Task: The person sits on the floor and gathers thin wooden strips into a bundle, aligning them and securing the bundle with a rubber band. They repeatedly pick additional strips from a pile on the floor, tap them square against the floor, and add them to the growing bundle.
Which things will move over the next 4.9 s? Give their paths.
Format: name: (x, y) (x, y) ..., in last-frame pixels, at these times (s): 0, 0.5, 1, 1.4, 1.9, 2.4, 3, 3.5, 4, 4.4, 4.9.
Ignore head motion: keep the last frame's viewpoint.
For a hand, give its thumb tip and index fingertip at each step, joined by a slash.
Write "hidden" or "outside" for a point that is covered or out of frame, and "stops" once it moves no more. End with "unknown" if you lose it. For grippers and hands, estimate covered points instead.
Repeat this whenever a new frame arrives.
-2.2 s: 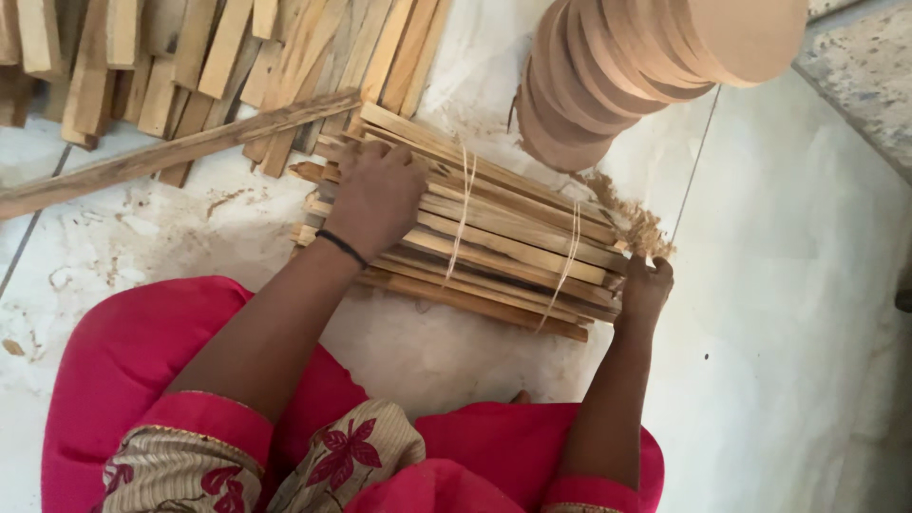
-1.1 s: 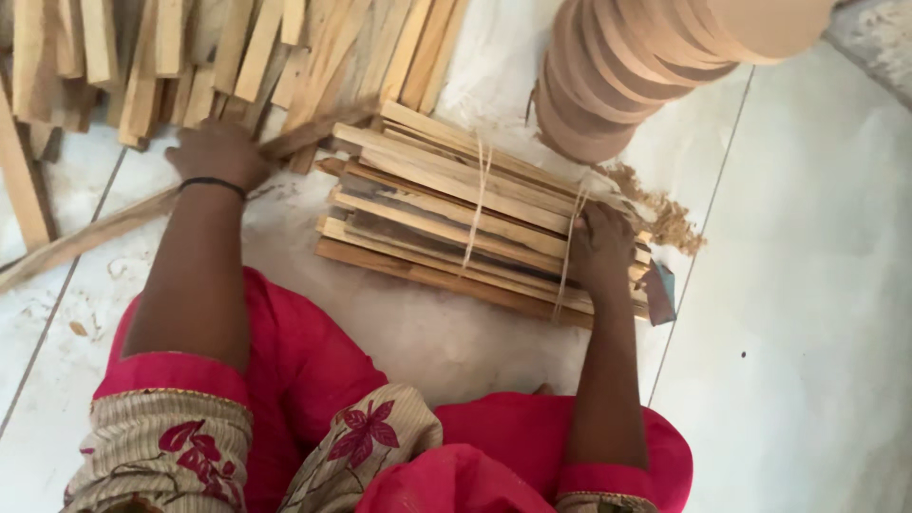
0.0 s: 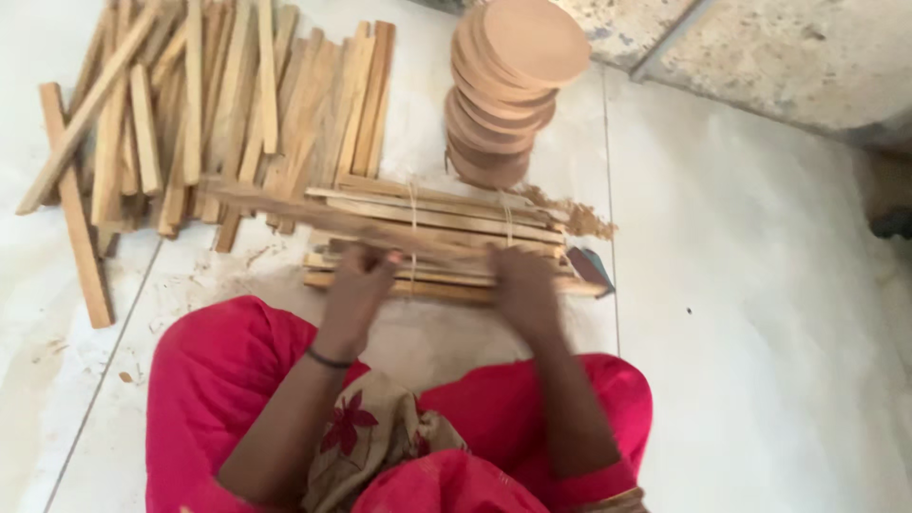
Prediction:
long brown wooden strip: (399, 237) (661, 317) (566, 243) (608, 288) (431, 243) hidden hidden hidden hidden hidden hidden
pale wooden strip: (192, 88) (192, 88) (192, 88) (192, 88) (192, 88) (192, 88) (192, 88) (198, 106) (589, 228) (679, 274) (649, 295)
left hand: (397, 256)/(388, 262) (541, 293)/(532, 274) (486, 270)/(493, 256) (515, 287)/(522, 269) (352, 256)/(354, 233) (340, 229)/(324, 207) (254, 181)/(213, 156) (201, 172)/(201, 167) (448, 289)/(467, 291) (511, 295)/(503, 271) (538, 283)/(532, 273)
right hand: (499, 272)/(488, 248) (683, 339)/(676, 318) (620, 258)/(612, 250) (667, 316)/(661, 302) (507, 256)/(499, 238) (537, 253)/(546, 234) (556, 247)/(556, 229) (552, 232)/(555, 219) (634, 253)/(614, 225) (701, 284)/(701, 276) (662, 294)/(662, 286)

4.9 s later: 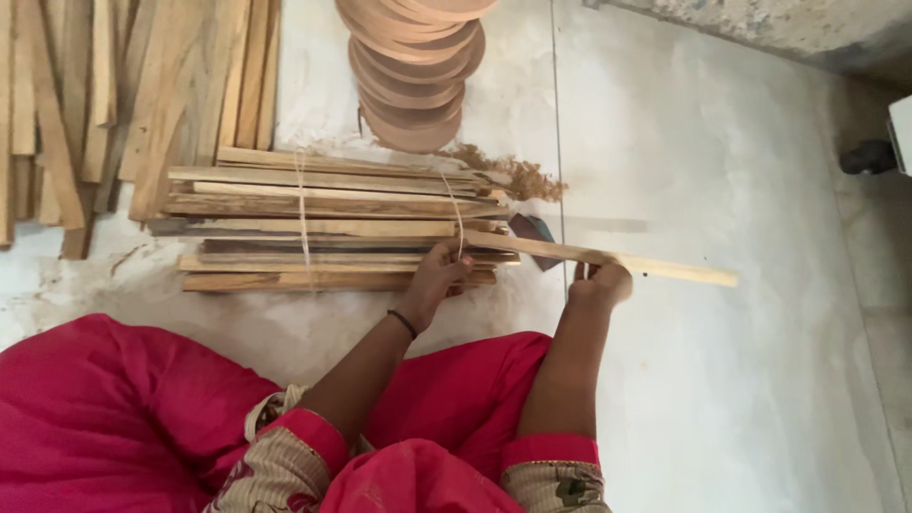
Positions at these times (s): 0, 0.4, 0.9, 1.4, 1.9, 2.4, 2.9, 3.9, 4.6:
pale wooden strip: (598, 258) (512, 231) (452, 212) (403, 222) (408, 233) (410, 234) (363, 225) hidden hidden
wooden strip with dark end: (292, 228) (292, 228) (292, 228) (292, 228) (292, 228) (292, 228) (292, 228) (175, 296) (209, 273)
left hand: (472, 256)/(469, 244) (428, 274)/(418, 243) (257, 278)/(249, 275) (293, 274)/(280, 271) (275, 229)/(273, 243) (276, 281)/(277, 279) (252, 263)/(256, 264) (229, 250)/(224, 251) (248, 196)/(270, 192)
right hand: (613, 255)/(614, 246) (529, 218)/(526, 206) (470, 204)/(468, 198) (398, 222)/(410, 223) (401, 240)/(395, 207) (399, 221)/(397, 203) (471, 182)/(509, 187) (384, 236)/(403, 214) (334, 277)/(353, 230)

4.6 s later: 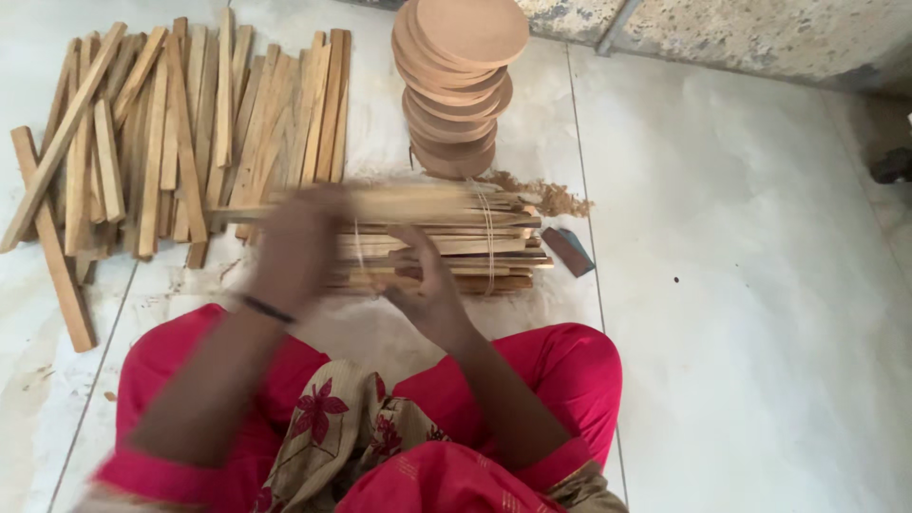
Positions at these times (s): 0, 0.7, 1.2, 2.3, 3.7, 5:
tied bundle of wooden strips: (413, 245) (392, 247) (399, 243) (398, 242) (409, 247) (393, 237)
wooden strip with dark end: (342, 207) (652, 261) (510, 243) (501, 243) hidden hidden
orange-brown wooden strip: (185, 138) (185, 138) (185, 138) (185, 138) (185, 138) (408, 189)
left hand: (331, 209)/(347, 205) (501, 289)/(495, 279) (517, 281)/(517, 264) (395, 293)/(400, 281) (285, 238)/(254, 234) (412, 263)/(419, 260)
right hand: (392, 280)/(406, 243) (643, 266)/(651, 260) (520, 242)/(509, 239) (533, 236)/(527, 236) (536, 235)/(561, 236) (488, 226)/(485, 198)

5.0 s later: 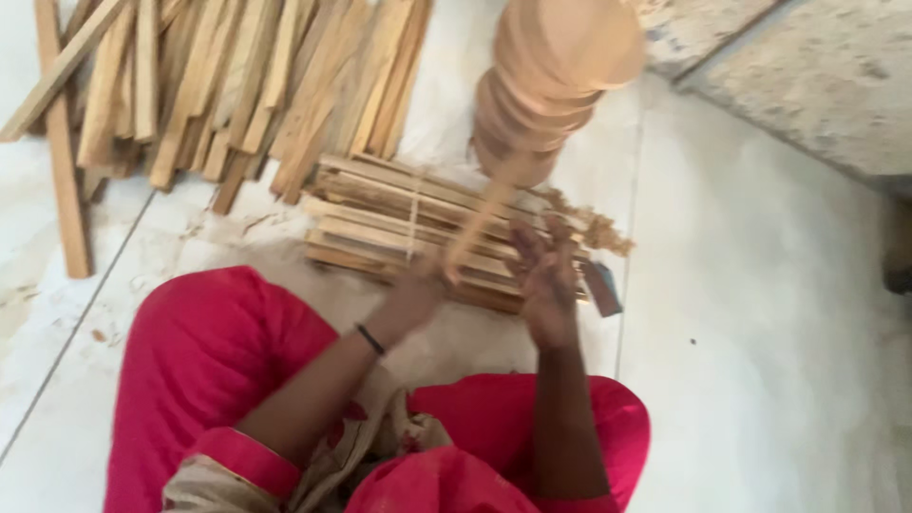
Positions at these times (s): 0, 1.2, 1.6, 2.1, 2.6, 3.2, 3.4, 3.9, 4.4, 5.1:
tied bundle of wooden strips: (442, 234) (429, 237) (439, 238) (449, 241) (447, 250) (449, 262) (450, 250) (440, 232) stops
orange-brown wooden strip: (492, 200) (549, 297) (444, 249) (442, 251) (433, 248) stops
light yellow wooden strip: hidden hidden hidden hidden (245, 91) (250, 93) (277, 81) (625, 214) (652, 262) (628, 314)
left hand: (456, 266)/(462, 264) (518, 322)/(515, 299) (333, 264)/(341, 252) (336, 229)/(331, 229) (251, 154)/(226, 128) (256, 117)/(253, 111) (269, 102)/(277, 111) (493, 314)/(496, 304) (543, 308)/(530, 297) (504, 283)/(508, 262)
right hand: (555, 255)/(552, 221) (612, 329)/(593, 310) (513, 278)/(509, 269) (514, 277)/(514, 272) (581, 267)/(586, 263) (587, 267)/(590, 266) (594, 257)/(594, 254) (566, 252)/(570, 239) (671, 360)/(682, 340) (677, 357)/(666, 335)

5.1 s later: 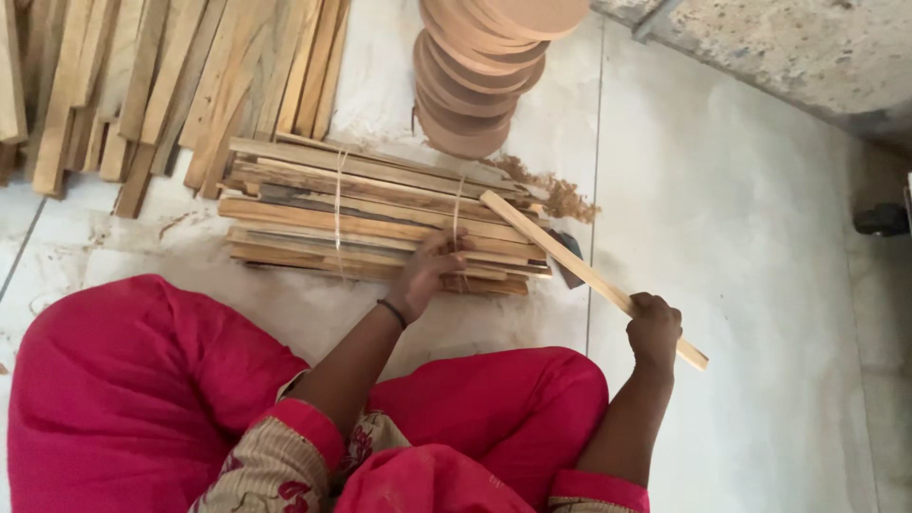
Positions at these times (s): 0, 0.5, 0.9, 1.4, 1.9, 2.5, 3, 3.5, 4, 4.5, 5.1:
light yellow wooden strip: (593, 279) (430, 213) (385, 181) (394, 178) (388, 186) (372, 175) stops
beige wooden strip: hidden hidden hidden (134, 91) (139, 88) (660, 140) (616, 288) (457, 225) (400, 207) (353, 199) (357, 198)
left hand: (459, 259)/(464, 236) (432, 257)/(442, 240) (180, 174)/(176, 172) (171, 148)/(130, 119) (145, 134)/(136, 132) (483, 296)/(482, 278) (505, 270)/(502, 262) (480, 268)/(478, 250) (230, 213)/(224, 206) (142, 154)/(85, 122) (59, 142)/(43, 130)
right hand: (645, 318)/(633, 296) (512, 247)/(498, 226) (477, 216)/(471, 200) (493, 209)/(490, 199) (487, 206)/(485, 198) (561, 221)/(571, 206) (634, 334)/(646, 312) (517, 248)/(508, 227) (473, 238)/(471, 204) (482, 231)/(470, 214) (541, 212)/(542, 201)

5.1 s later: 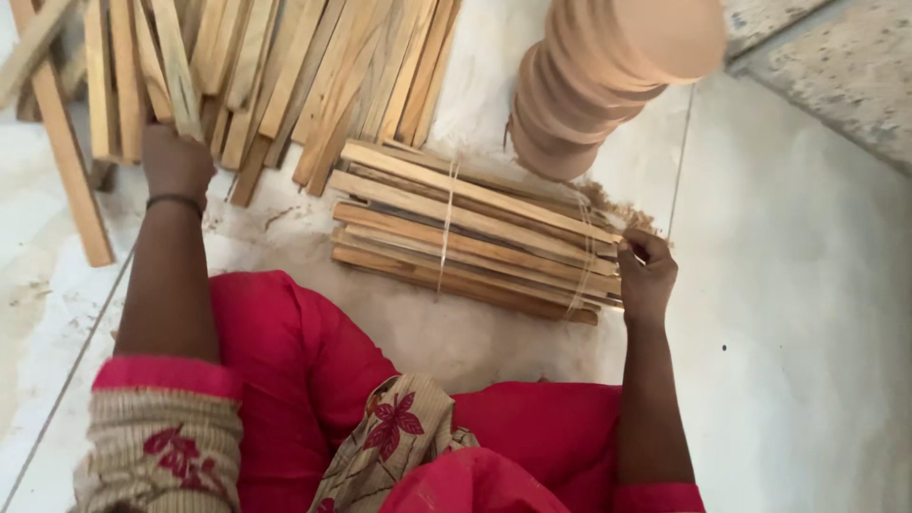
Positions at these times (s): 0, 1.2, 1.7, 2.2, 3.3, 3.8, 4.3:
tied bundle of wooden strips: (473, 232) (450, 227) (455, 224) (459, 224) (472, 223) (484, 224) (473, 233)
thin tan wooden strip: (151, 60) (665, 302) (670, 334) (650, 335) (483, 227) (489, 232) (468, 256)
left hand: (183, 123)/(169, 109) (540, 280)/(544, 278) (543, 287)/(544, 276) (559, 299)/(557, 283) (358, 175)/(321, 148) (406, 181)/(367, 149) (361, 126)/(339, 113)
right hand: (622, 243)/(625, 233) (683, 351)/(687, 334) (710, 368)/(695, 334) (690, 361)/(672, 330) (621, 266)/(642, 264) (644, 247)/(631, 263) (620, 253)/(614, 261)

